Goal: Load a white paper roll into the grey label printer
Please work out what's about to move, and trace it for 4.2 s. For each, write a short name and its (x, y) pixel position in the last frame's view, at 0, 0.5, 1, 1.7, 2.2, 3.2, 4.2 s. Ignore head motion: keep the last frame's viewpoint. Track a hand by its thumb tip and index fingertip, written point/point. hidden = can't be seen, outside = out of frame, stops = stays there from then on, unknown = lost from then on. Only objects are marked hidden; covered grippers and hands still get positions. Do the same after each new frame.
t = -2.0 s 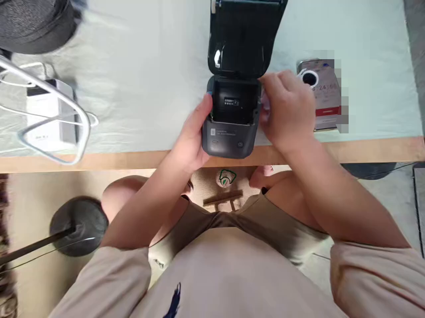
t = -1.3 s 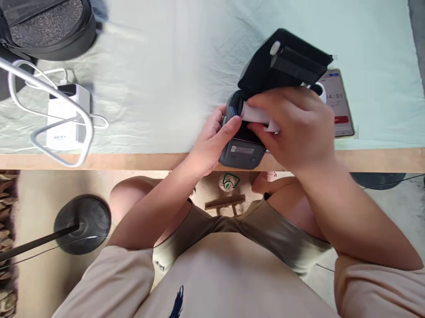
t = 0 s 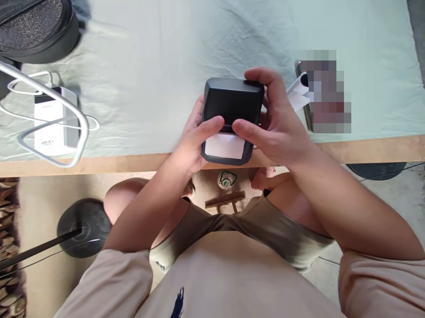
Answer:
grey label printer: (231, 119) (233, 120) (231, 120) (240, 128) (236, 124) (212, 111) (214, 119)
white paper roll with narrow core: (225, 145) (225, 147) (222, 144) (241, 128) (297, 79) (271, 117) (271, 117)
white paper roll with wide core: (299, 90) (299, 90) (299, 90) (299, 90) (298, 93) (297, 98) (240, 101)
left hand: (225, 109)/(224, 84) (227, 107)/(229, 93) (202, 94)/(222, 100) (233, 111)/(234, 101) (225, 100)/(232, 100) (192, 81)/(199, 92) (210, 95)/(209, 89)
right hand: (231, 123)/(237, 79) (233, 127)/(234, 81) (238, 129)/(234, 75) (249, 128)/(248, 107) (293, 96)/(309, 46) (285, 119)/(294, 86) (232, 108)/(219, 85)

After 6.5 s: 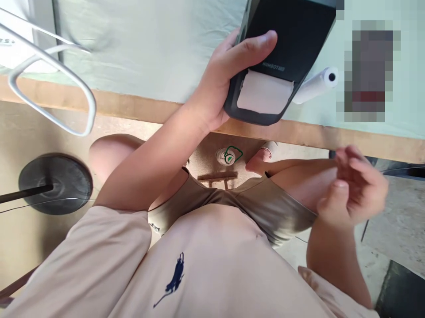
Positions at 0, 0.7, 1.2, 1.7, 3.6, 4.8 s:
grey label printer: (276, 62) (270, 84) (269, 87) (260, 85) (272, 59) (272, 69)
white paper roll with wide core: (266, 92) (268, 93) (273, 85) (263, 81) (261, 84) hidden
left hand: (265, 30)/(280, 51) (261, 34)/(279, 48) (253, 41)/(267, 49) (237, 39)/(262, 42) outside/(290, 26) (255, 21)/(279, 53)

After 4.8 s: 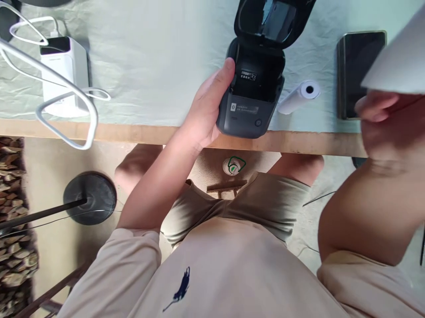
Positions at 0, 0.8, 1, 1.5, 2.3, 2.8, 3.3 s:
white paper roll with narrow core: (299, 97) (299, 97) (297, 95) (326, 87) (263, 87) (260, 98) (262, 116)
left hand: (230, 55)/(252, 78) (236, 45)/(257, 75) (229, 56)/(255, 74) (232, 56)/(254, 85) (238, 58)/(249, 79) (247, 111)/(225, 34) (244, 116)/(221, 32)

